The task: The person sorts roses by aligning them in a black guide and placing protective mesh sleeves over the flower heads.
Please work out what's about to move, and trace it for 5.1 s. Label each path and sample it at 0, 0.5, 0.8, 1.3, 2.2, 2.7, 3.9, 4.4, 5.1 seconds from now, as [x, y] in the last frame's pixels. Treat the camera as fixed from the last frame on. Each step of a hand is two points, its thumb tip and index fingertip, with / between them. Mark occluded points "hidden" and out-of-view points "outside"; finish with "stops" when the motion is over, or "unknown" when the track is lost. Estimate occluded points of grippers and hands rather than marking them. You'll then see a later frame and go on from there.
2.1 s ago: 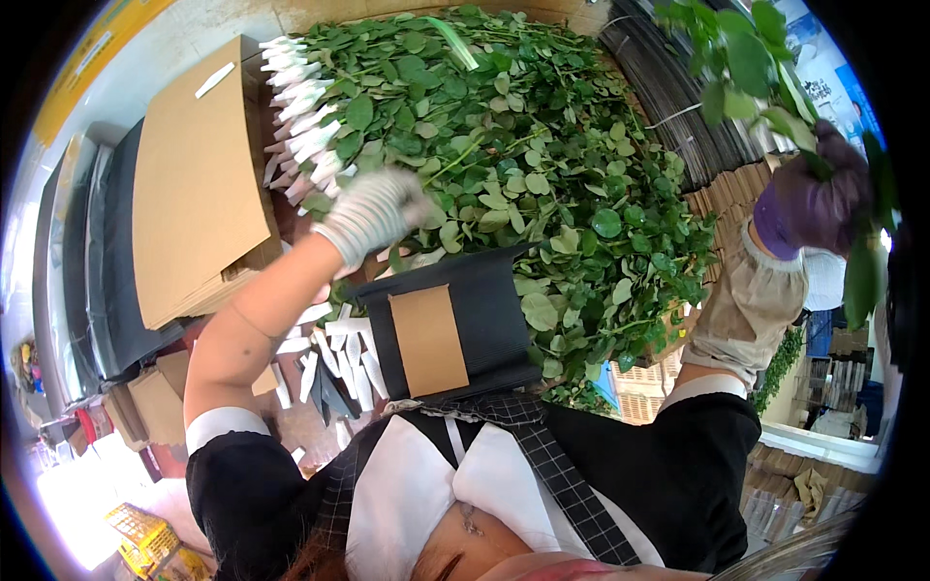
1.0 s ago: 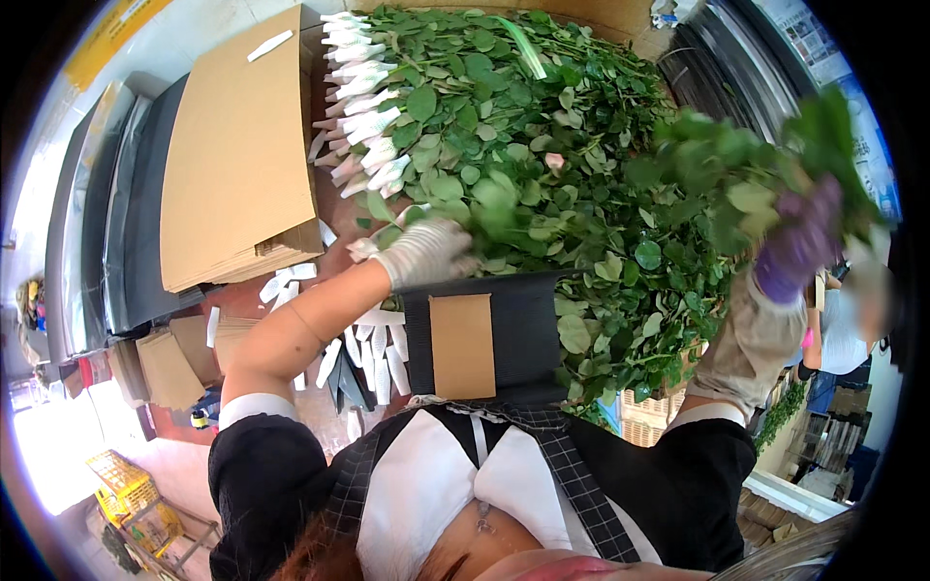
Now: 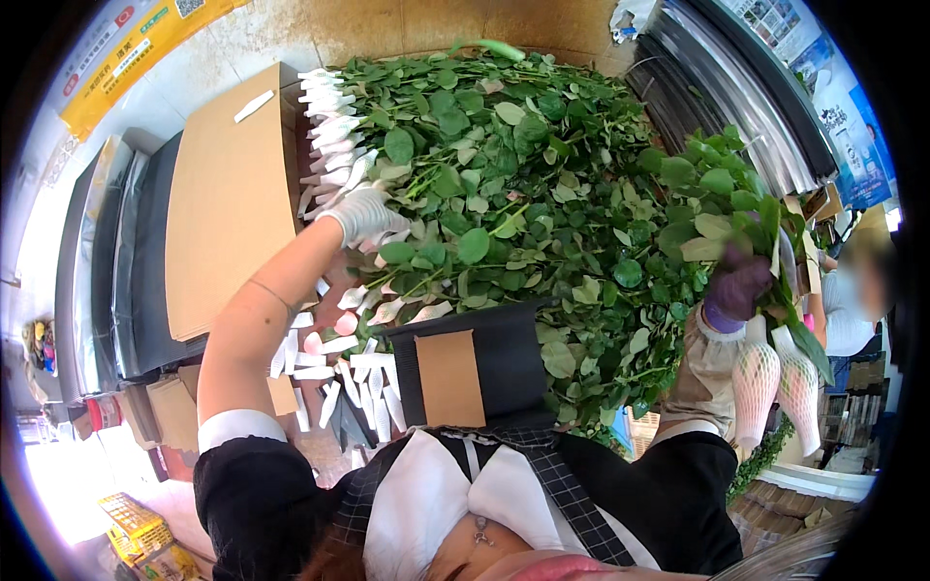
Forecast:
bunch of pink roses: [744, 254] [725, 251] [722, 251] [717, 248] [485, 149] [787, 133] [470, 180] [812, 182] [796, 217]
long-stemmed pink rose: hidden hidden [426, 240] [412, 181] [421, 180] hidden hidden hidden hidden
left hand: [401, 214]/[399, 188] [349, 183]/[362, 158] [416, 255]/[394, 218] [337, 190]/[334, 182] [421, 109]/[437, 164] [390, 256]/[386, 238] [407, 130]/[455, 140] [353, 200]/[349, 184] [390, 220]/[376, 218]
right hand: [756, 261]/[768, 214] [732, 246]/[739, 200] [725, 252]/[738, 218] [723, 228]/[737, 203] [473, 179]/[453, 131] [788, 101]/[813, 88] [484, 215]/[460, 158] unknown

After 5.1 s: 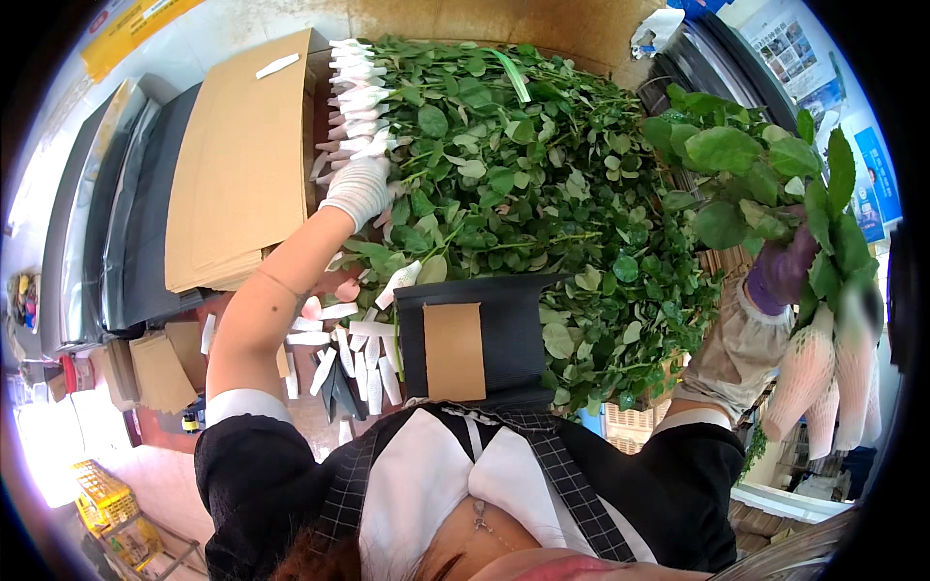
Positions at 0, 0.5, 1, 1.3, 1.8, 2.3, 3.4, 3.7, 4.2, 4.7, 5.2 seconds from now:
bunch of pink roses: [785, 225] [721, 194] [663, 85] [847, 222] [855, 180] [837, 239] [793, 550] [660, 512] [574, 521] [565, 513] [484, 574]
long-stemmed pink rose: [414, 167] [460, 98] hidden hidden hidden hidden hidden hidden hidden hidden hidden
white mesh sleeve: hidden hidden hidden hidden hidden hidden hidden hidden [600, 501] [572, 539] outside
left hand: [399, 193]/[384, 191] [415, 62]/[439, 100] [462, 224]/[462, 154] [431, 201]/[427, 155] [533, 12]/[460, 31] [461, 122]/[444, 99] [501, 129]/[495, 62] [593, 306]/[609, 276] [619, 518]/[624, 510] [577, 526]/[591, 529] outside
right hand: [782, 200]/[802, 189] [661, 154]/[680, 107] [673, 85]/[672, 52] unknown

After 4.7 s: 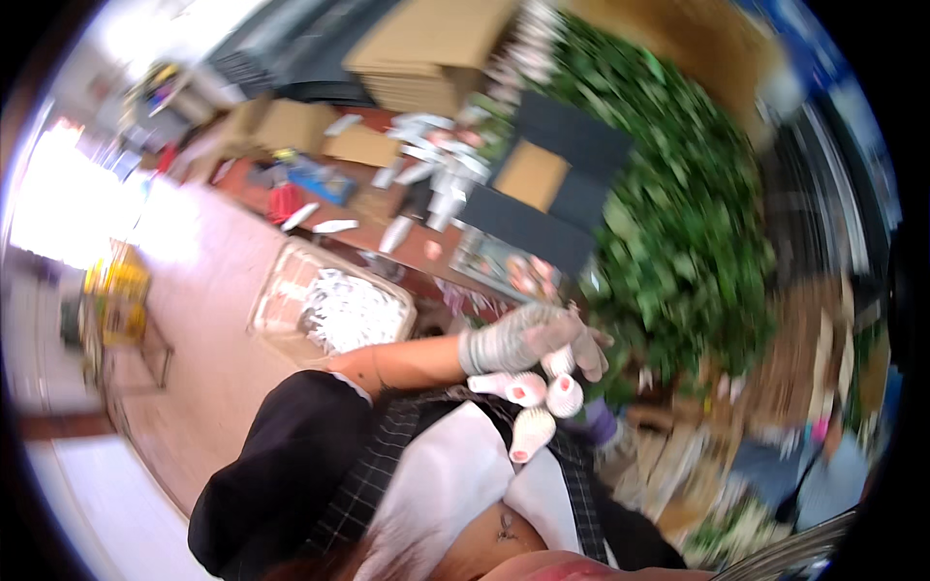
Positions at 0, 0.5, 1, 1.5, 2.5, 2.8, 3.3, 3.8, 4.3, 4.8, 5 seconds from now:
bunch of pink roses: [552, 392] [430, 372] [312, 379] [322, 380] [315, 360] [308, 361] [311, 335] [322, 347] [346, 344] [350, 376] [366, 377]
white mesh sleeve: [558, 360] [246, 320] [221, 402] [228, 404] [217, 380] hidden hidden hidden hidden hidden hidden
white mesh sleeve: hidden hidden hidden hidden [285, 361] [218, 385] hidden hidden hidden hidden hidden
white mesh sleeve: hidden hidden hidden hidden [298, 392] [295, 395] [255, 363] [297, 366] [204, 354] hidden hidden
white mesh sleeve: hidden hidden hidden hidden [310, 363] [307, 364] [307, 317] [308, 335] [321, 337] [276, 413] [279, 406]
left hand: [576, 320]/[584, 373] [230, 300]/[255, 292] [234, 406]/[229, 381] [244, 406]/[232, 393] [226, 373]/[226, 382] [193, 375]/[195, 376] [267, 373]/[257, 358] [244, 397]/[234, 385] [211, 355]/[191, 339] [265, 412]/[260, 416] [263, 417]/[259, 414]
right hand: [540, 388]/[548, 329] [395, 339]/[358, 366] [288, 370]/[287, 322] [312, 384]/[304, 350] [304, 379]/[299, 351] [296, 370]/[286, 343] [304, 359]/[297, 321] [313, 365]/[309, 336] [335, 356]/[338, 338] [337, 397]/[337, 376] [350, 391]/[352, 370]

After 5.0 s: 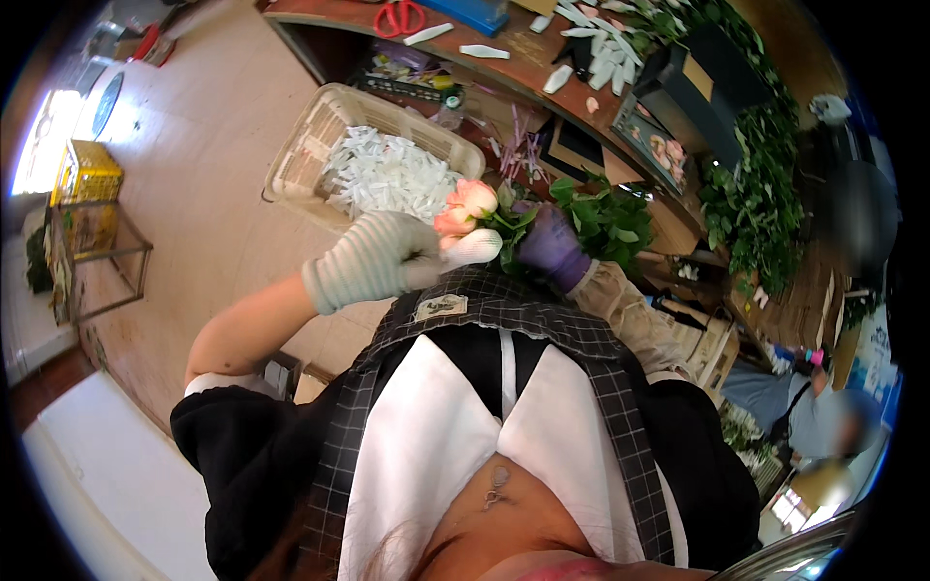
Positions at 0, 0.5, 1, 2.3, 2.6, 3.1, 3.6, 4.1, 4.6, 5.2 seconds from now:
bunch of pink roses: [530, 221] [693, 259] [763, 225] [747, 120] [744, 115] [736, 96] [727, 108] [732, 110] [722, 97] [725, 103]
left hand: [434, 269]/[418, 267] [504, 113]/[519, 89] [696, 129]/[704, 96] [694, 132]/[690, 98] [697, 132]/[692, 99] [706, 73]/[702, 85] [686, 103]/[688, 102] [692, 103]/[688, 103] [679, 99]/[682, 103] [682, 96]/[678, 94]
right hand: [505, 237]/[506, 213] [677, 248]/[675, 227] [761, 222]/[757, 201] [774, 138]/[778, 125] [782, 123]/[787, 117] [766, 156]/[767, 146] [752, 127]/[751, 112] [802, 137]/[805, 127] [711, 100]/[708, 89] [720, 99]/[719, 90]

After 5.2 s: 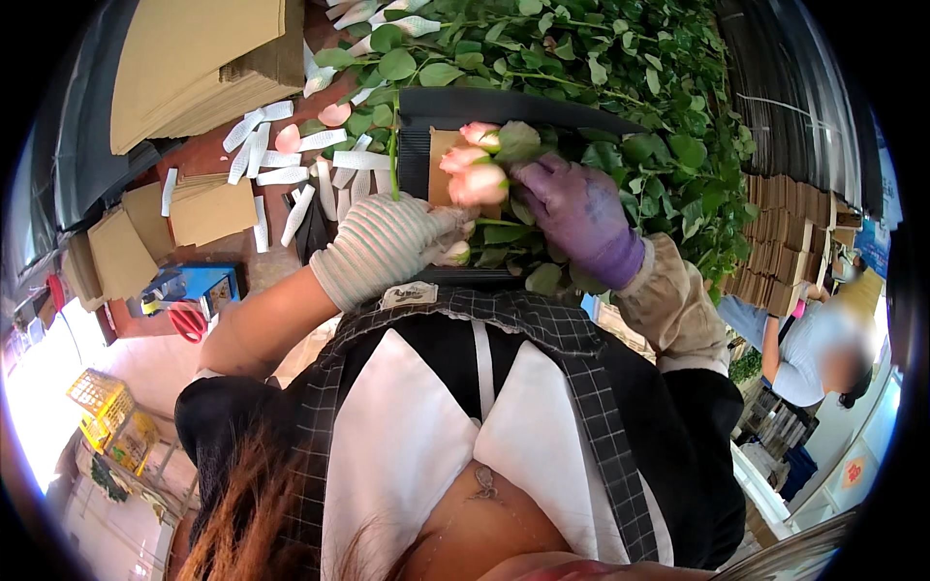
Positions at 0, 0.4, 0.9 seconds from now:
right hand: [528, 195]/[522, 174] [542, 211]/[533, 185] [513, 198]/[505, 182]

